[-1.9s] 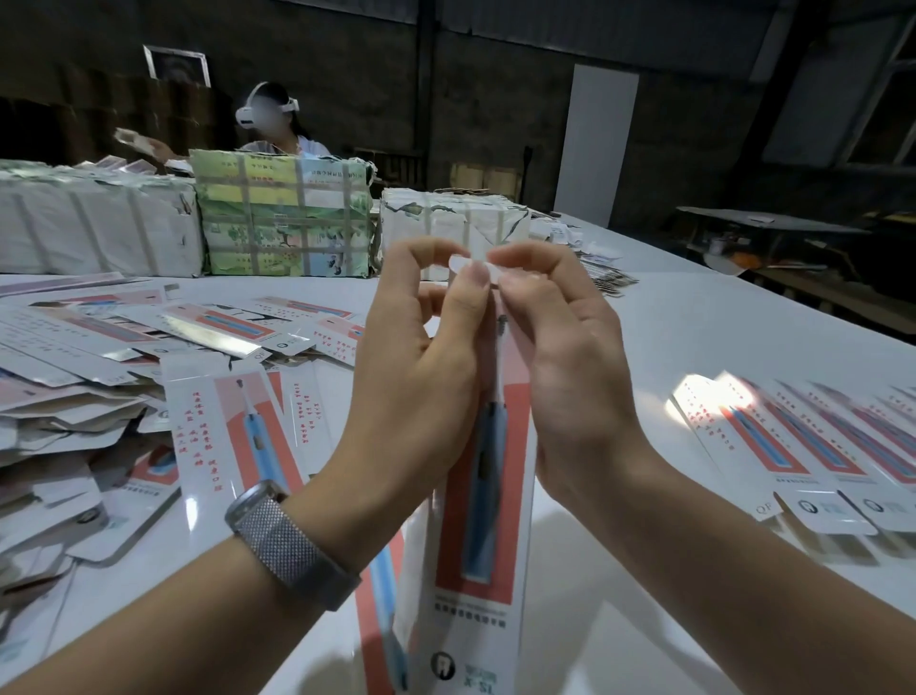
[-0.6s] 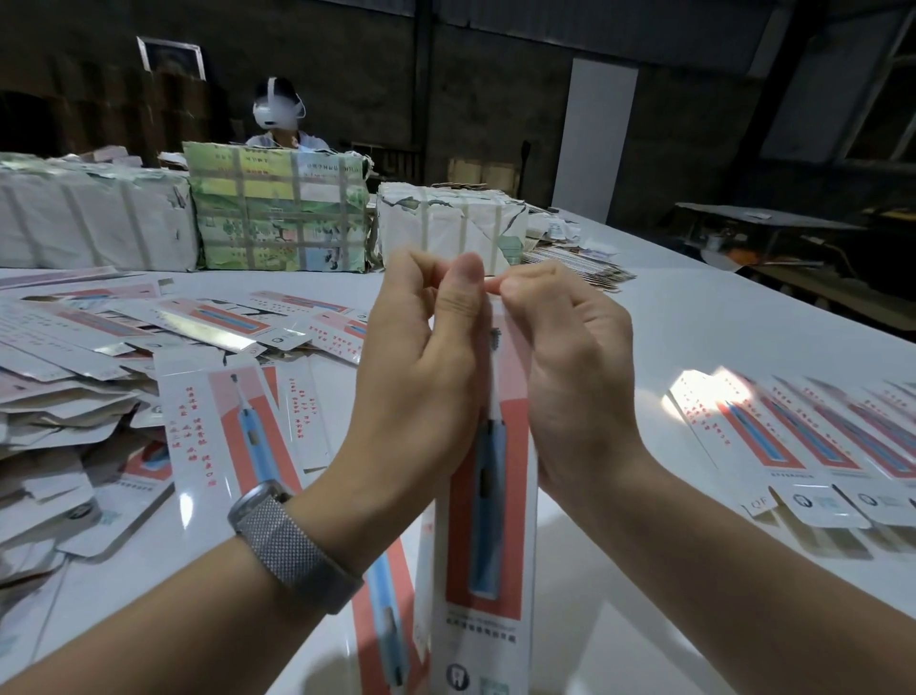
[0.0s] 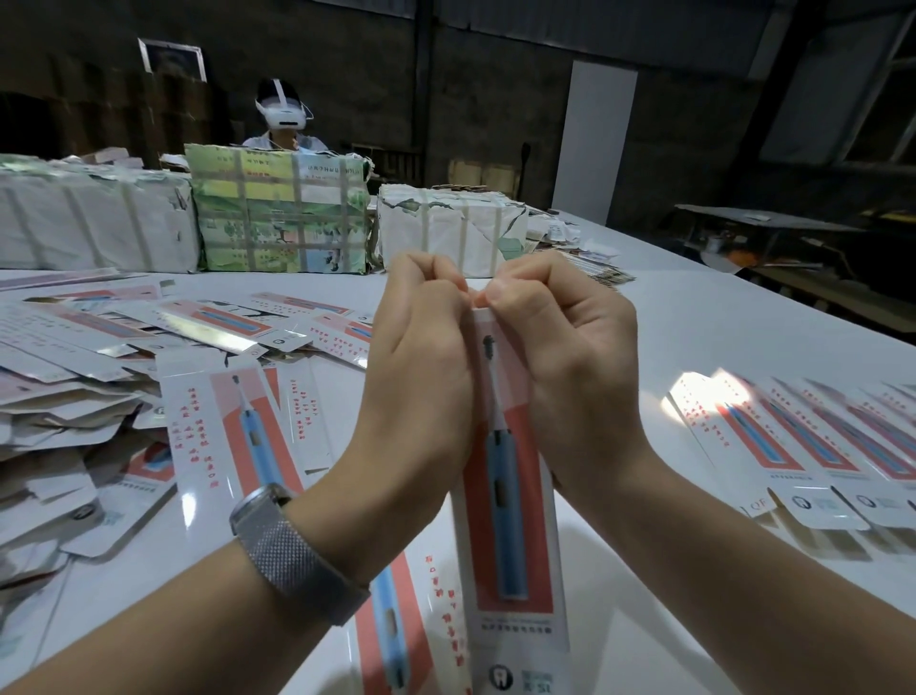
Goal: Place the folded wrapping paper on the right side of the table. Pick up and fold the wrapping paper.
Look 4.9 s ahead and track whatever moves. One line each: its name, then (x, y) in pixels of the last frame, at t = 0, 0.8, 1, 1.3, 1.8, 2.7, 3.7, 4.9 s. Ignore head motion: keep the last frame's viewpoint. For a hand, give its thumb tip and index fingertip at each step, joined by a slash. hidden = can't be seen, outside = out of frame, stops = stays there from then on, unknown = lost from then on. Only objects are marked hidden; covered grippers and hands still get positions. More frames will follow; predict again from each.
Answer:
red and white toothbrush carton: (507, 494) (573, 400) (642, 421) (738, 452) (754, 437) stops
red and white toothbrush carton: (240, 441) (240, 441) (240, 441) (246, 463) (251, 480) (419, 408) (484, 421) (441, 412)
left hand: (460, 303)/(469, 307) (439, 227)/(452, 207) (427, 279)/(439, 265) unknown
right hand: (496, 281)/(482, 322) (454, 303)/(496, 178) (528, 348)/(545, 285) (687, 401)/(685, 403) (533, 366)/(518, 342) (427, 324)/(460, 218) (491, 250)/(493, 233) (491, 195)/(490, 213)

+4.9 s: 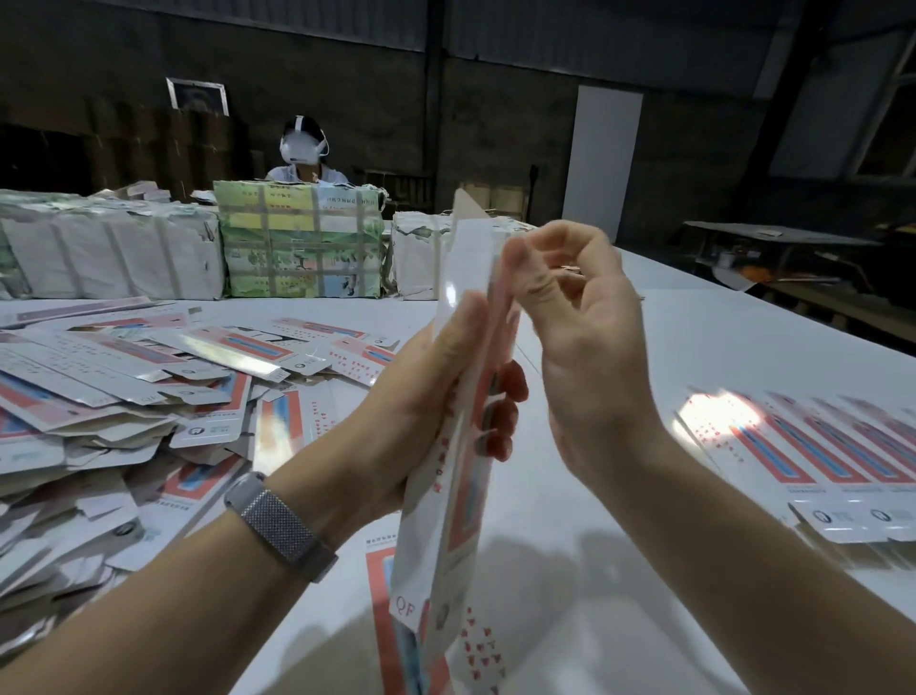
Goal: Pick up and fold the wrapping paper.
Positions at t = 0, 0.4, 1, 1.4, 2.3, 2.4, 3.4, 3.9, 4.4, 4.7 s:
red and white toothbrush carton: (458, 437) (480, 437) (475, 429) (487, 448) (493, 488) (485, 492) (486, 506) (476, 508) (472, 510) (468, 509)
left hand: (478, 279)/(541, 365) (427, 257)/(533, 297) (471, 296)/(442, 238) (471, 306)/(469, 268) (460, 312)/(454, 288) (461, 311)/(469, 301) (492, 350)/(499, 294) (474, 335)/(483, 327) (467, 328)/(478, 320) (465, 327)/(470, 328)
right hand: (500, 241)/(499, 253) (480, 294)/(505, 229) (495, 308)/(494, 239) (500, 309)/(482, 277) (495, 315)/(509, 276) (490, 320)/(483, 291) (518, 331)/(485, 314) (516, 330)/(471, 327) (516, 318)/(479, 320) (508, 314)/(476, 323)

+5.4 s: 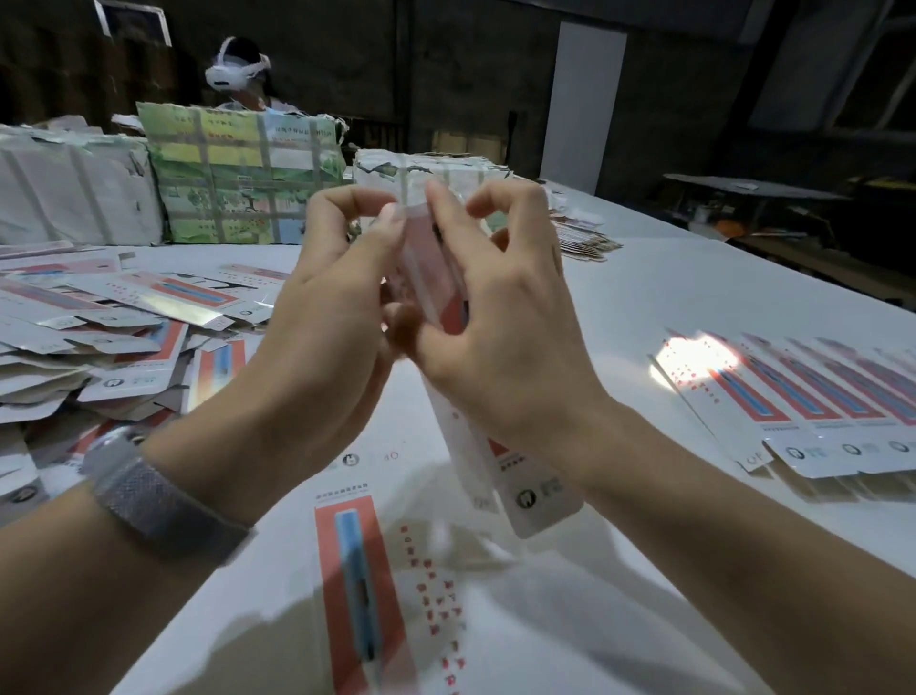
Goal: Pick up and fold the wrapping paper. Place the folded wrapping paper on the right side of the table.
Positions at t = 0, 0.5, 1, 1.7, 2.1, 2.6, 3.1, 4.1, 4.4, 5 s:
red and white toothbrush carton: (472, 373) (639, 425) (732, 403) stops
red and white toothbrush carton: (225, 370) (225, 370) (225, 370) (229, 382) (221, 388) (313, 361) (391, 399) (350, 453) (337, 459) (348, 485)
right hand: (399, 302)/(443, 178) (580, 375)/(584, 363) (583, 339)/(572, 317) (487, 360)/(471, 357) (423, 375)/(401, 374) (405, 341)/(402, 337) (404, 342)/(384, 323) (408, 299)/(430, 211) (389, 300)/(390, 229) (399, 276)/(433, 294)

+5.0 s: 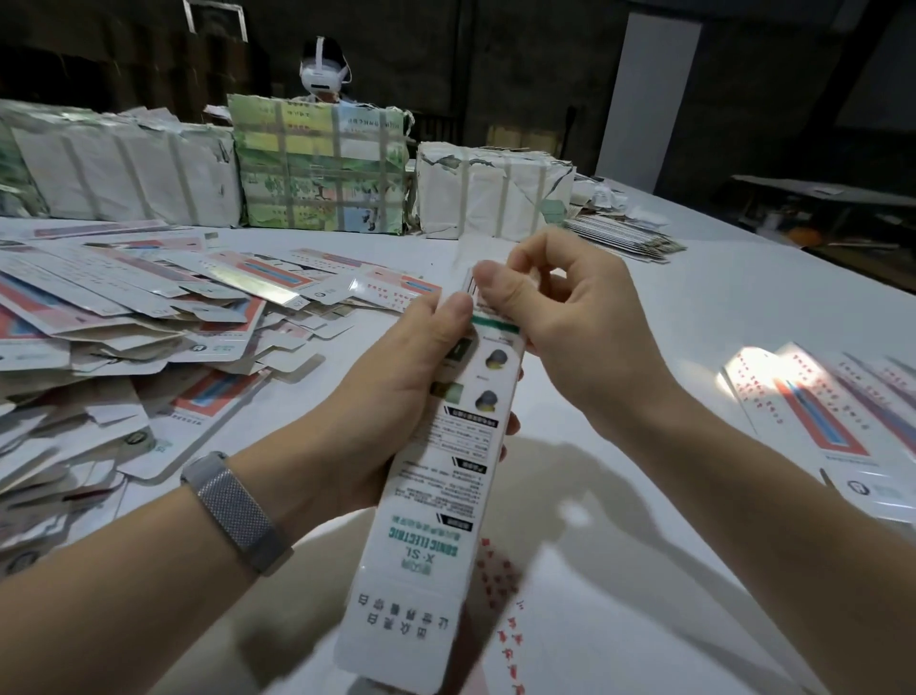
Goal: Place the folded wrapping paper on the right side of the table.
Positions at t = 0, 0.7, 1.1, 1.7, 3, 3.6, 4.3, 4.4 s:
red and white toothbrush carton: (447, 451) (467, 461) (474, 463) (480, 463) (484, 468) (486, 467) (477, 466) (477, 461)
left hand: (477, 301)/(501, 329) (450, 301)/(449, 277) (440, 284)/(450, 275) (468, 267)/(481, 258) (496, 287)/(502, 241) (499, 278)/(488, 249) (511, 277)/(487, 250) (502, 263)/(477, 246)
right hand: (482, 263)/(512, 283) (483, 294)/(475, 288) (488, 295)/(503, 249) (495, 272)/(490, 269) (508, 258)/(493, 265) (499, 243)/(483, 263) stops

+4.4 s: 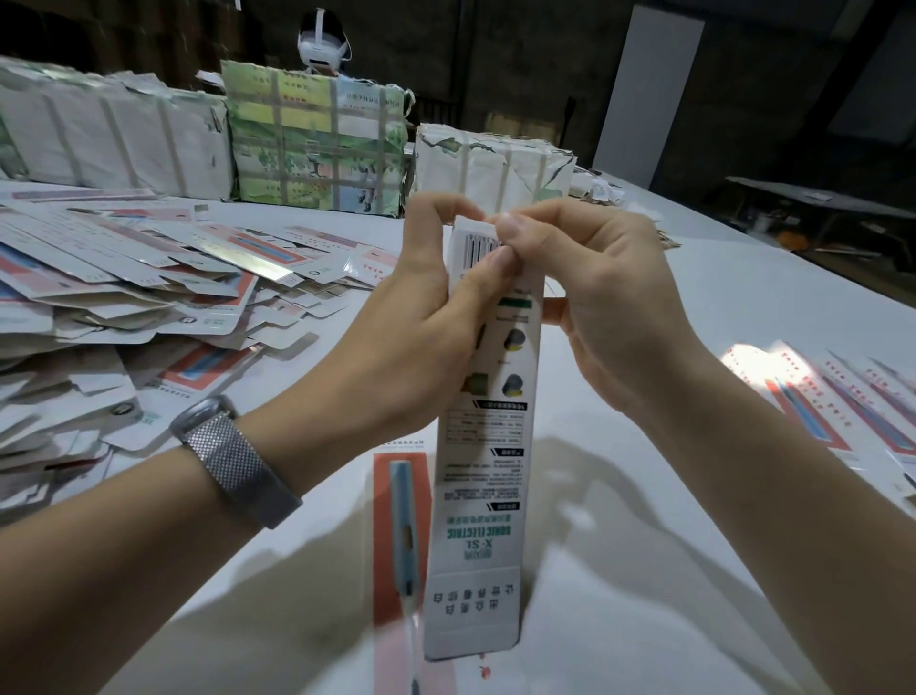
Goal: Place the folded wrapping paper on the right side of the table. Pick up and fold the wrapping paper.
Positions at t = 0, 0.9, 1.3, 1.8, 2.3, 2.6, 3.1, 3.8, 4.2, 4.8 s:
red and white toothbrush carton: (484, 437) (518, 433) (579, 398) (714, 414) (806, 417) stops
red and white toothbrush carton: (404, 556) (404, 556) (404, 556) (404, 556) (404, 556) (429, 557) (440, 552) (466, 441) (468, 368) (436, 382)
left hand: (510, 241)/(485, 223) (489, 219)/(464, 231) (458, 183)/(471, 215) unknown
right hand: (504, 221)/(493, 247) (500, 222)/(491, 222) (454, 273)/(505, 162) (681, 366)/(675, 361) (621, 322)/(616, 308) (449, 384)/(468, 389) (427, 399)/(438, 412) (401, 311)/(446, 255) (502, 211)/(478, 137) (451, 226)/(448, 186)

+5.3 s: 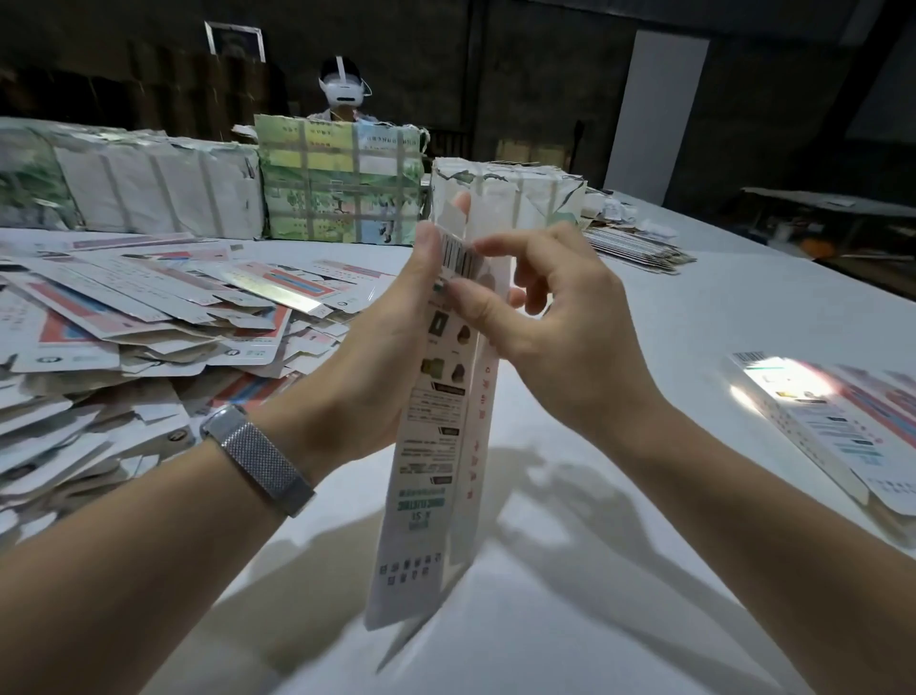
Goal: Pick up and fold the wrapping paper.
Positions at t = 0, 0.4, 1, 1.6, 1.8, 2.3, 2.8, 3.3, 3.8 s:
red and white toothbrush carton: (441, 416) (440, 430) (477, 417) (501, 420) (508, 418) (515, 435) (505, 447) stops
left hand: (434, 211)/(495, 170) (475, 236)/(556, 255) (509, 246)/(484, 225) (510, 242)/(505, 262) (491, 238)/(508, 264) (492, 239)/(478, 242) (508, 258)/(505, 222) (513, 256)/(515, 231) (497, 247)/(496, 257)
right hand: (447, 280)/(472, 238) (470, 272)/(506, 292) (516, 234)/(540, 237) (537, 230)/(515, 271) (540, 228)/(521, 266) (535, 236)/(516, 229) (532, 261)/(505, 248) (550, 251)/(504, 241) (528, 244)/(495, 249)

